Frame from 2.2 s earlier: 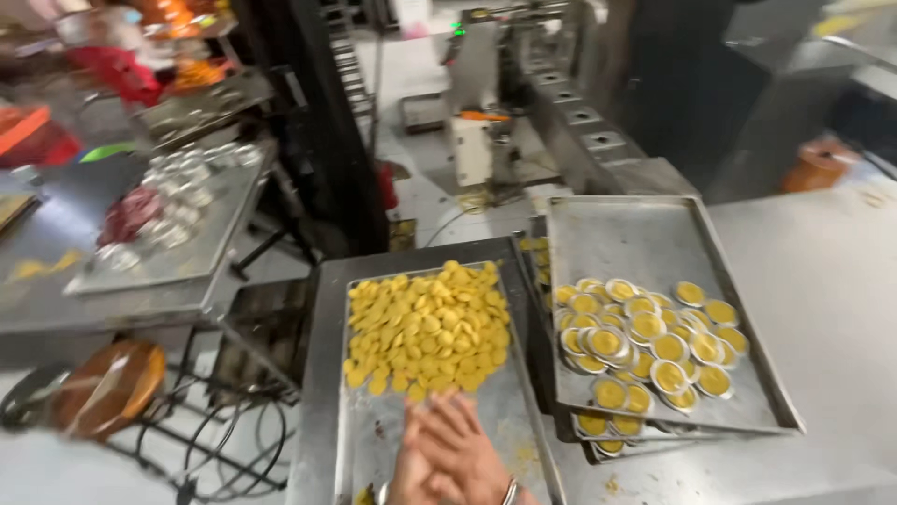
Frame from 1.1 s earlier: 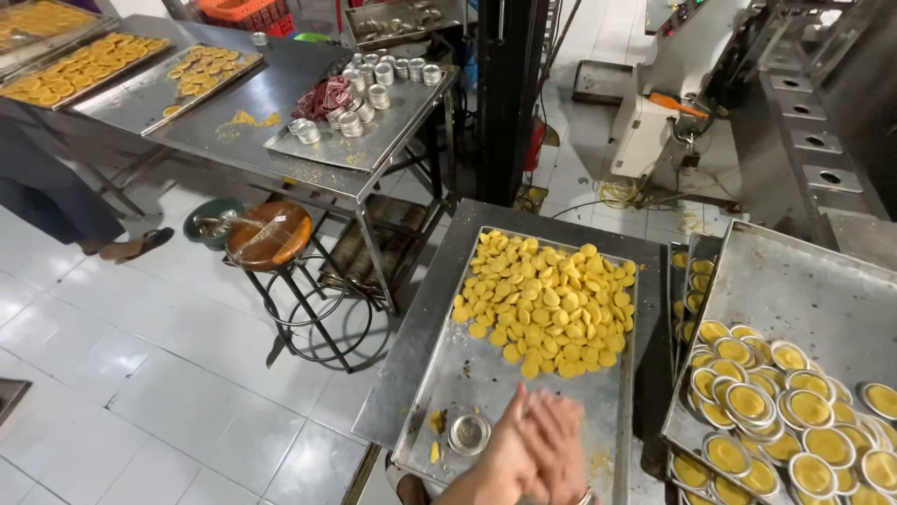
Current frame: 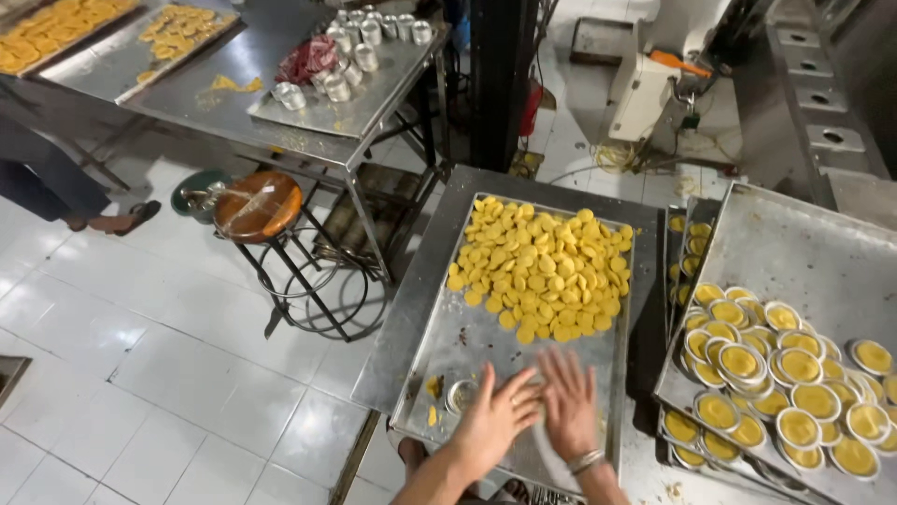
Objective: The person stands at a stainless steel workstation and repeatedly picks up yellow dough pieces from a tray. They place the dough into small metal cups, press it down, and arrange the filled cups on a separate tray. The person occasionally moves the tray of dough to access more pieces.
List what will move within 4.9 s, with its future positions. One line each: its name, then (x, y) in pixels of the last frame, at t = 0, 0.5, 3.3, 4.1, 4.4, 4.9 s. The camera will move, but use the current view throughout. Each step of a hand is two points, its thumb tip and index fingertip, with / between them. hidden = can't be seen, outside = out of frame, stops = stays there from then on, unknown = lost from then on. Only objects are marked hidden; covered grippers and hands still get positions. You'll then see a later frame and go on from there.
small metal cup: (461, 397) (470, 400) (554, 421) hidden hidden hidden
left hand: (492, 371)/(544, 370) (479, 426)/(457, 380) (540, 417)/(535, 400) (515, 425)/(500, 377) (520, 422)/(496, 382) (524, 424)/(508, 363)
right hand: (540, 404)/(543, 367) (555, 321)/(561, 310) (565, 418)/(555, 417) (566, 313)/(567, 297) (563, 316)/(570, 306) (528, 386)/(528, 381)

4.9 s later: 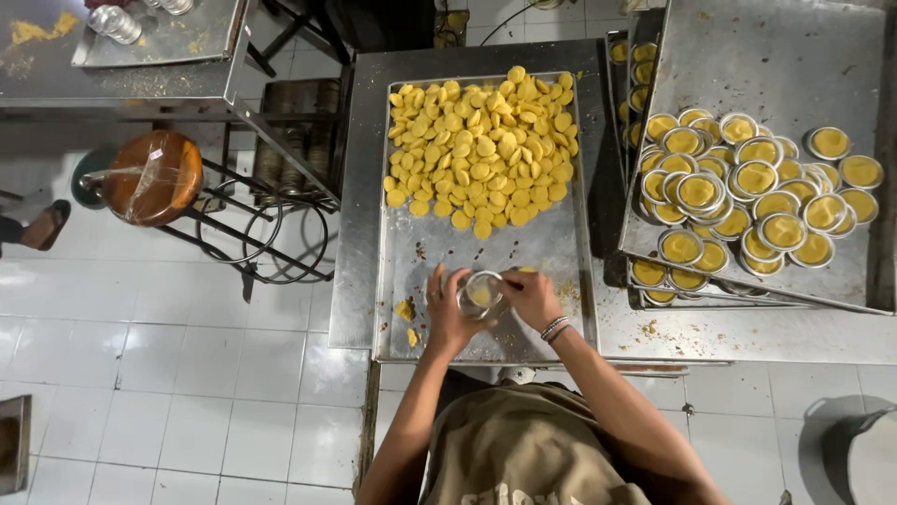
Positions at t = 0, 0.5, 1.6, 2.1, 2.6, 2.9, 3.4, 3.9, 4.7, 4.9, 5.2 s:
small metal cup: (481, 293) (554, 236) hidden hidden (512, 283) (519, 287) (521, 297) hidden hidden hidden hidden
yellow dough piece: (526, 272) (526, 271) hidden (520, 278) (508, 284) (517, 288) (521, 297) hidden hidden hidden hidden
small metal cup: hidden (471, 299) hidden hidden hidden hidden hidden (469, 304) (477, 281) (487, 280) (489, 289)
left hand: (498, 323)/(469, 269) (455, 314)/(425, 282) unknown
right hand: (495, 283)/(494, 278) (568, 239)/(564, 229) (524, 281)/(527, 279) (522, 271)/(534, 272) (521, 286)/(534, 270) (522, 284)/(525, 291) (535, 289)/(529, 292) (536, 234)/(536, 220) (482, 286)/(485, 271) (487, 289)/(496, 252) (491, 286)/(488, 281)

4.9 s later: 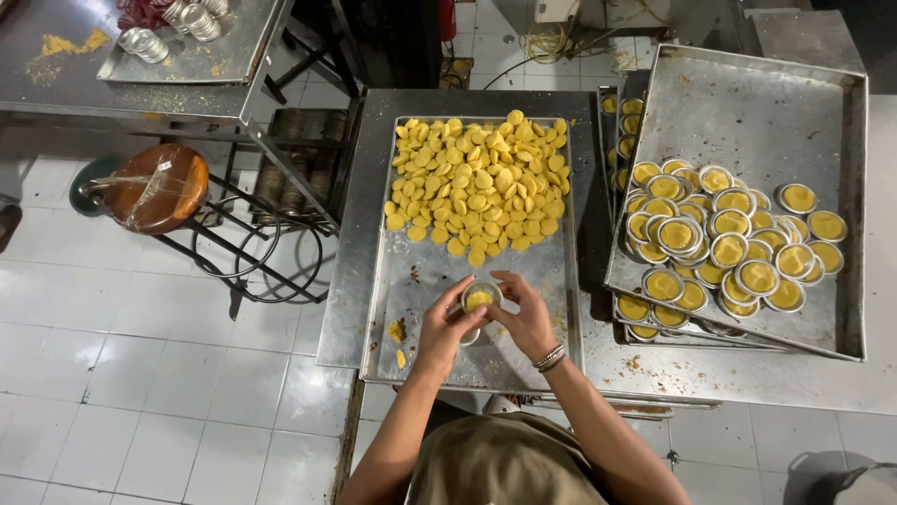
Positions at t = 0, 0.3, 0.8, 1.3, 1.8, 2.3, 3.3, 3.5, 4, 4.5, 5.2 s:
small metal cup: (481, 299) (483, 307) (568, 262) hidden hidden hidden hidden hidden hidden hidden hidden
yellow dough piece: (479, 300) (481, 309) (567, 262) hidden hidden hidden hidden hidden hidden hidden hidden
small metal cup: hidden hidden (463, 326) (465, 326) (459, 327) (469, 312) (527, 277) (530, 280) (468, 245) (446, 244) (518, 257)
yellow dough piece: hidden hidden hidden hidden hidden hidden hidden hidden (419, 252) (451, 256) (526, 268)
left hand: (484, 311)/(468, 278) (484, 302)/(475, 289) (484, 294)/(458, 256) (468, 352)/(457, 311) (470, 350)/(453, 310) (480, 336)/(458, 293) (390, 251)/(391, 238) (389, 224)/(394, 207) (426, 255)/(417, 249) (453, 259)/(444, 233) (448, 268)/(453, 259)
right hand: (481, 307)/(491, 273) (484, 305)/(482, 300) (584, 272)/(573, 273) (465, 343)/(467, 312) (471, 338)/(465, 312) (491, 315)/(488, 323) (539, 297)/(542, 304) (540, 299)/(543, 304) (489, 273)/(483, 283) (481, 257)/(468, 282) (540, 276)/(526, 294)

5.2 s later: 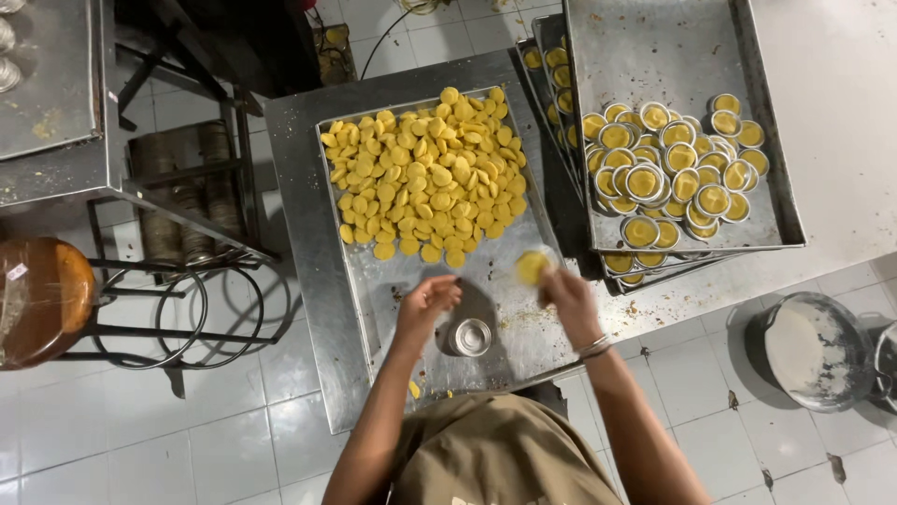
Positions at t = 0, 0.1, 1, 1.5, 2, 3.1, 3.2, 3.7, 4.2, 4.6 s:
metal tray of filled cups: (673, 109) (673, 109) (673, 109) (666, 130) (658, 128) (679, 128) stops
small metal cup: (534, 267) (614, 218) hidden hidden hidden hidden hidden hidden hidden hidden
yellow dough piece: (531, 267) (614, 218) hidden hidden hidden hidden hidden hidden hidden hidden
small metal cup: (472, 337) (472, 337) (472, 337) (472, 337) (472, 337) (472, 337) (472, 337) (469, 334) (465, 336) (482, 315)
yellow dough piece: hidden hidden hidden hidden hidden hidden hidden hidden (478, 259) (483, 319)
left hand: (454, 294)/(451, 279) (422, 276)/(418, 271) (636, 284)/(641, 238) (646, 260)/(636, 243) (643, 262)/(629, 250) (677, 227)/(673, 217) (610, 255)/(606, 238) (488, 348)/(447, 320) (473, 354)/(451, 322) (496, 339)/(471, 292)
right hand: (549, 271)/(540, 293) (608, 242)/(593, 239) (636, 216)/(623, 178) (657, 137)/(641, 116) (721, 203)/(690, 175) (751, 195)/(744, 173) (720, 210)/(713, 196) (454, 210)/(467, 211) (475, 270)/(481, 252) (482, 325)/(484, 308)

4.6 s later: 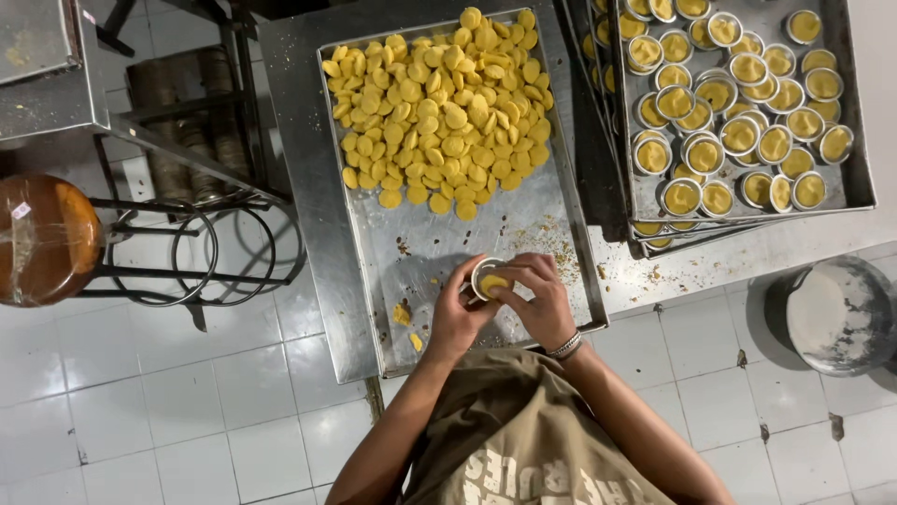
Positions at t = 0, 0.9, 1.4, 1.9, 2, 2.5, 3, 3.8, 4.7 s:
small metal cup: (491, 279) (513, 278) hidden hidden hidden hidden hidden hidden hidden
yellow dough piece: (492, 283) (513, 278) hidden hidden hidden hidden hidden hidden hidden
small metal cup: hidden (482, 307) (479, 299) (479, 297) (490, 284) (485, 271) (514, 278) hidden hidden
yellow dough piece: hidden hidden hidden (436, 166) (452, 223) (483, 267) (508, 275) hidden hidden
small metal cup: hidden hidden hidden hidden hidden (485, 303) (485, 303) (476, 297) (497, 250)
left hand: (504, 305)/(480, 253) (512, 280)/(506, 252) (424, 119)/(425, 119) (444, 179)/(430, 168) (463, 230)/(447, 221) (491, 280)/(465, 238) (497, 272)/(495, 250) (433, 173)/(436, 160) (495, 255)/(486, 239)
right hand: (490, 290)/(493, 272) (525, 277)/(530, 299) (480, 325)/(472, 274) (471, 319)/(478, 271) (478, 306)/(489, 260) (486, 269)/(482, 260) (527, 271)/(523, 292) (477, 320)/(471, 273) (492, 257)/(490, 250)

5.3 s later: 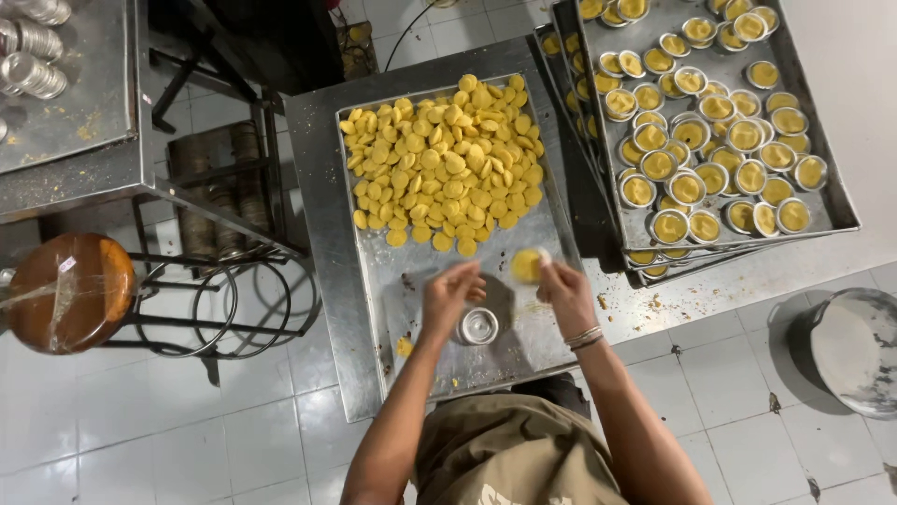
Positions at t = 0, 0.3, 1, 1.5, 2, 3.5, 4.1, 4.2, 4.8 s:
small metal cup: (478, 325) (478, 325) (478, 332) (514, 287) (506, 284) hidden hidden hidden hidden
yellow dough piece: hidden hidden hidden (478, 276) (503, 282) hidden hidden hidden hidden
small metal cup: hidden hidden hidden (482, 332) (482, 332) (480, 301) (478, 296) (481, 296) hidden
left hand: (475, 270)/(477, 264) (439, 238)/(430, 228) (451, 253)/(437, 241) (483, 282)/(470, 267) (514, 287)/(481, 250) (489, 313)/(477, 296) (479, 301)/(444, 261) (480, 301)/(451, 263) (421, 234)/(410, 237)
right hand: (545, 265)/(534, 278) (512, 294)/(515, 273) (475, 352)/(479, 314) (499, 307)/(522, 269) (506, 280)/(505, 278) (478, 328)/(487, 281) (483, 292)/(484, 293) (487, 294)/(488, 296) (471, 353)/(479, 308)

